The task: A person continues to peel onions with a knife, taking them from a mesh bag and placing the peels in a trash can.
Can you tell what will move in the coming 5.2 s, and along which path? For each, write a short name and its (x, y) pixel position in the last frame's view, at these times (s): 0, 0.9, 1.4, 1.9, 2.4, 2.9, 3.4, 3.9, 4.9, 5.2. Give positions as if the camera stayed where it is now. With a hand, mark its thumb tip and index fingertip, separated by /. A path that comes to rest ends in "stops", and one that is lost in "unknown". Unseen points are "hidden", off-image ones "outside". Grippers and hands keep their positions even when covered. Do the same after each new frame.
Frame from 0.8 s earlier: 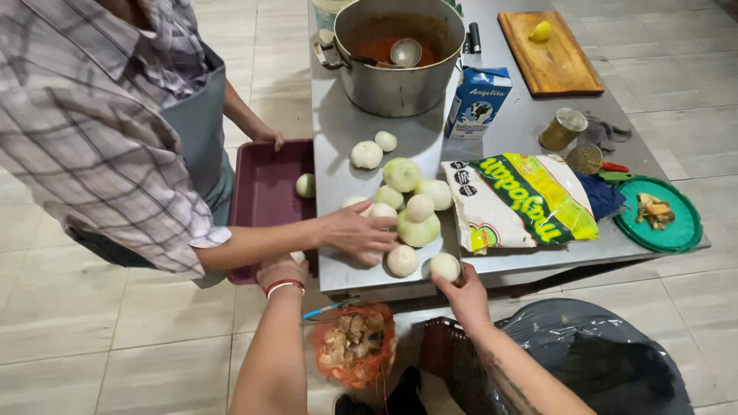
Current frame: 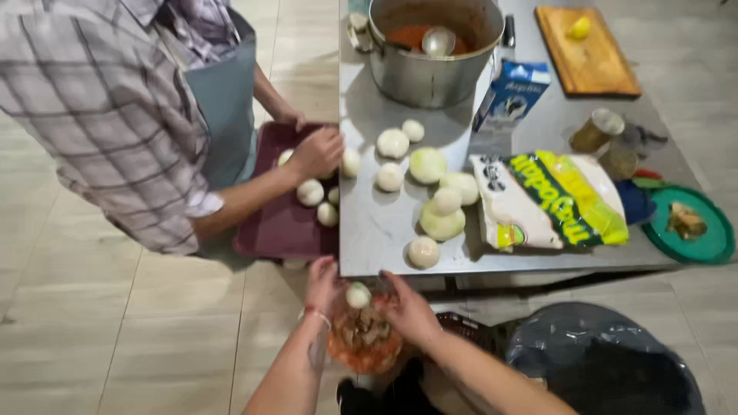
small peeled white onion: (359, 295) hidden hidden (364, 337) (377, 353) (342, 291) (513, 372) (405, 312) (318, 226) (319, 218)
small paring knife: hidden hidden (461, 380) (453, 381) (424, 357) (462, 369) (543, 389) outside outside outside
left hand: (334, 265)/(330, 259) (373, 352)/(371, 342) (382, 340)/(358, 338) (376, 346)/(363, 331) (367, 358)/(387, 347) (356, 309)/(342, 281) (510, 403)/(525, 353) (416, 331)/(400, 303) (325, 237)/(310, 220) (344, 325)/(345, 322)
right hand: (379, 312)/(383, 273) (428, 365)/(428, 356) (443, 384)/(443, 383) (437, 388)/(434, 382) (421, 387)/(419, 371) (451, 386)/(447, 380) (522, 383)/(526, 379) outside outside outside

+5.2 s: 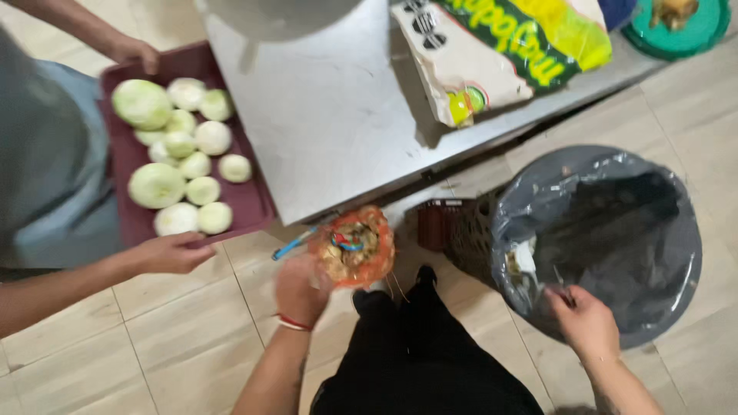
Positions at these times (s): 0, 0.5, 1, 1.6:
small paring knife: (564, 289) (564, 283) (558, 296) (582, 296)
left hand: (317, 270)/(316, 267) (368, 256)/(370, 256) (368, 244)/(362, 230) (378, 260)/(360, 259)
right hand: (549, 298)/(550, 309) (549, 294)/(562, 291) (545, 301)/(553, 295) (570, 303)/(569, 298)

